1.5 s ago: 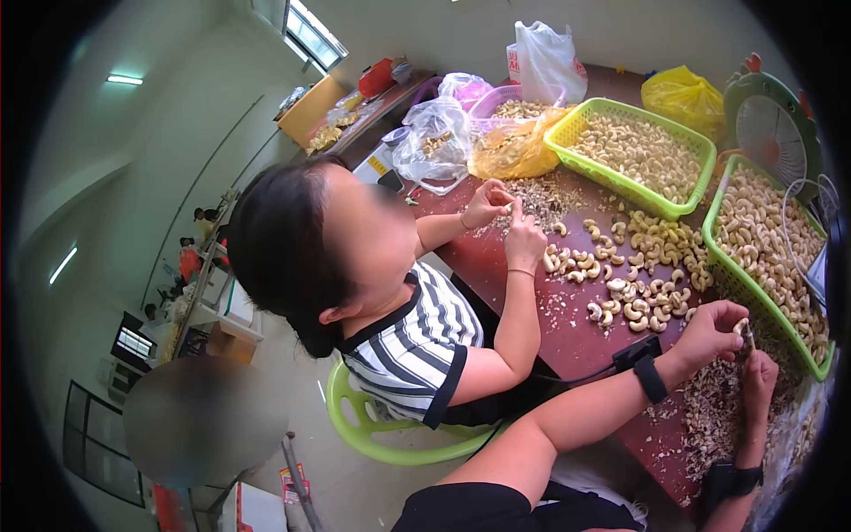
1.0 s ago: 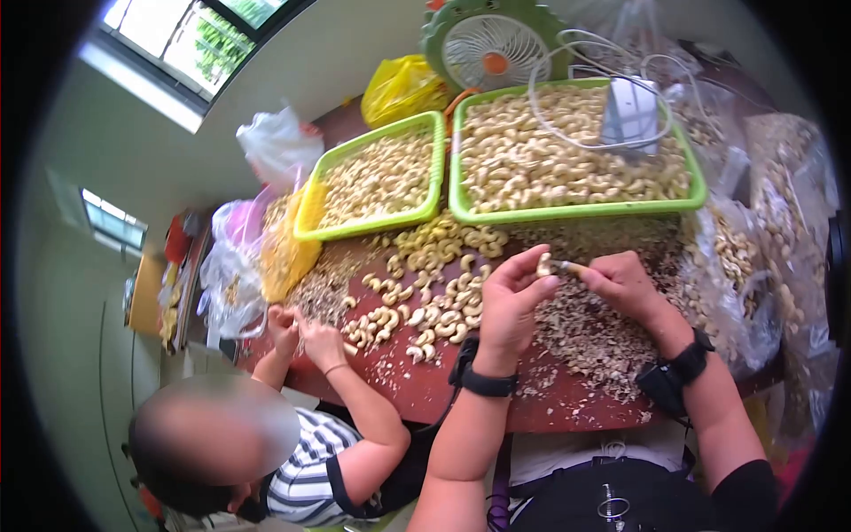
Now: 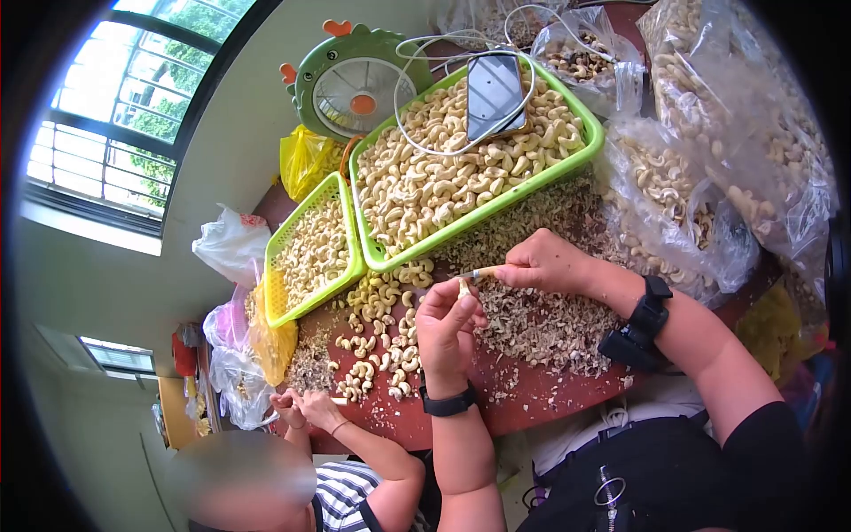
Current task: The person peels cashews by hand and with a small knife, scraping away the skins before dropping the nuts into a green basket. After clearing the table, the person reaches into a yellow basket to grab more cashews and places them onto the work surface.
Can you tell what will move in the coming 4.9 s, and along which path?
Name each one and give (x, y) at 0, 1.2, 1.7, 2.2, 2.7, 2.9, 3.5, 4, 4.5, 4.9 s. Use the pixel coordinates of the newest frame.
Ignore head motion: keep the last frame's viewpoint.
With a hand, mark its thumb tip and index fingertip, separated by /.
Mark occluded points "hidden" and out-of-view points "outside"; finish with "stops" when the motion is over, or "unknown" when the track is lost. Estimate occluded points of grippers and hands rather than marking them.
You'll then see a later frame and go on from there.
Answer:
small peeling knife: (485, 271) (481, 258) (488, 241) (494, 235) (503, 251) (490, 263) (474, 273) stops
cashew nut: (463, 286) (399, 296) (394, 299) hidden hidden hidden hidden hidden hidden hidden
left hand: (469, 298)/(462, 280) (393, 303)/(396, 295) (386, 308)/(388, 303) (324, 295)/(325, 293) (396, 364)/(387, 363) (386, 362)/(383, 359) (437, 305)/(433, 298) (437, 283)/(429, 273) (449, 291)/(441, 275) (450, 289)/(443, 287)
right hand: (499, 279)/(524, 279) (497, 262)/(525, 270) (501, 246)/(532, 257) (507, 241)/(537, 250) (518, 255)/(551, 261) (503, 269)/(536, 272) (485, 278)/(512, 279) stops

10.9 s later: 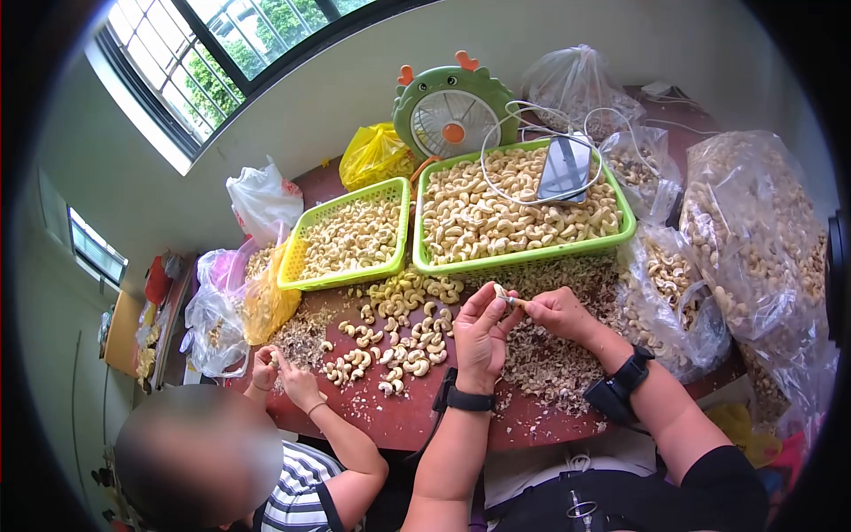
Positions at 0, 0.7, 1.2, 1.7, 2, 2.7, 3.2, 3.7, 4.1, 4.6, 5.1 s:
small peeling knife: (519, 302) (517, 303) (518, 303) (519, 300) (516, 300) (521, 297) (525, 295) (528, 291) (529, 286) (525, 294) (519, 300)
right hand: (526, 305)/(538, 323) (526, 307)/(537, 324) (527, 307)/(539, 324) (528, 303)/(541, 323) (527, 305)/(540, 324) (529, 302)/(537, 320) (533, 296)/(544, 320) (537, 294)/(549, 318) (540, 291)/(552, 315) (535, 299)/(549, 318) (528, 305)/(541, 323)

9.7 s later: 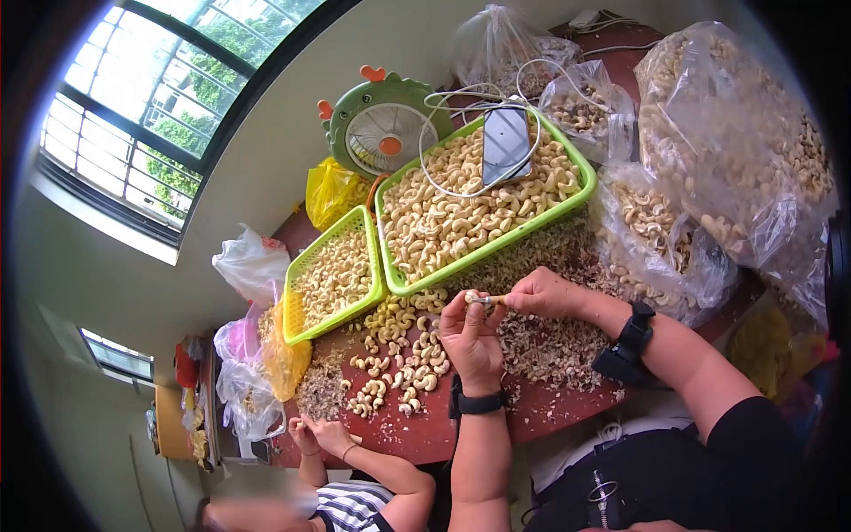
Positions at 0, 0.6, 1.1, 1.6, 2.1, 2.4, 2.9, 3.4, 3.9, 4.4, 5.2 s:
small peeling knife: (493, 299) (495, 298) (495, 286) (494, 283) (490, 297) (489, 297) (493, 294) (493, 295) (493, 280) (497, 276) (525, 244)
cashew nut: (472, 297) (474, 296) (477, 299) (470, 296) (472, 292) (471, 292) (472, 292) (473, 293) (454, 336) hidden hidden
left hand: (475, 308)/(464, 297) (478, 308)/(466, 295) (470, 307)/(466, 290) (463, 307)/(460, 298) (472, 306)/(465, 297) (473, 305)/(465, 299) (478, 305)/(467, 300) (475, 306)/(456, 301) (453, 341)/(437, 355) (367, 331)/(356, 328) (331, 270)/(313, 265)
right hand: (507, 301)/(521, 314) (508, 299)/(522, 313) (510, 288)/(528, 304) (509, 286)/(531, 301) (504, 300)/(525, 307) (505, 300)/(524, 308) (507, 296)/(528, 304) (506, 294)/(529, 305) (509, 282)/(532, 295) (513, 276)/(536, 284) (533, 245)/(561, 255)

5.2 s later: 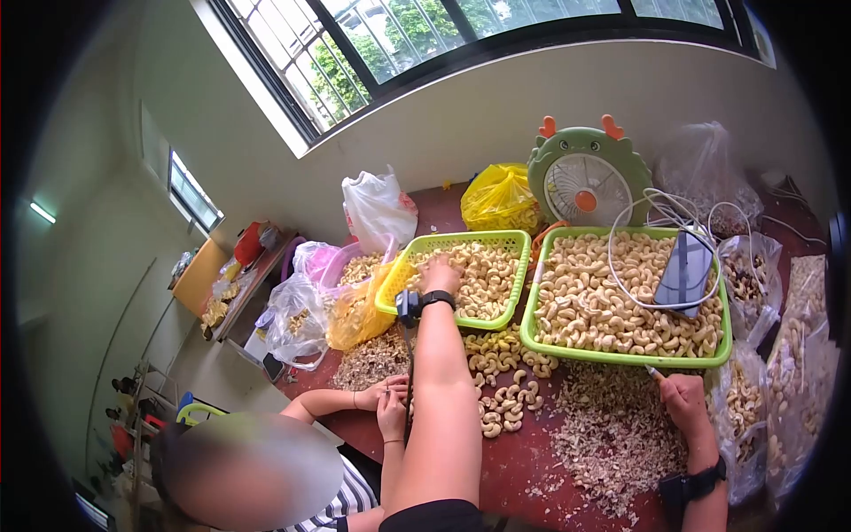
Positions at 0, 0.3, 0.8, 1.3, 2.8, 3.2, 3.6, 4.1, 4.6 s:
small peeling knife: (656, 375) (648, 378) (651, 379) (651, 377) (641, 389) (653, 369) (661, 370) (675, 373) hidden
left hand: (463, 271)/(448, 254) (433, 275)/(402, 261) (449, 277)/(448, 264) (427, 248)/(420, 240) (503, 311)/(497, 302) (562, 394)/(550, 370) (629, 421)/(624, 414) (652, 440)/(653, 396) (705, 506)/(752, 404)
right hand: (663, 382)/(672, 401) (656, 384)/(668, 403) (657, 385)/(667, 403) (658, 382)/(668, 403) (651, 398)/(662, 412) (664, 381)/(666, 394) (672, 379)/(654, 366) (682, 385)/(682, 401) (691, 376)/(683, 396)

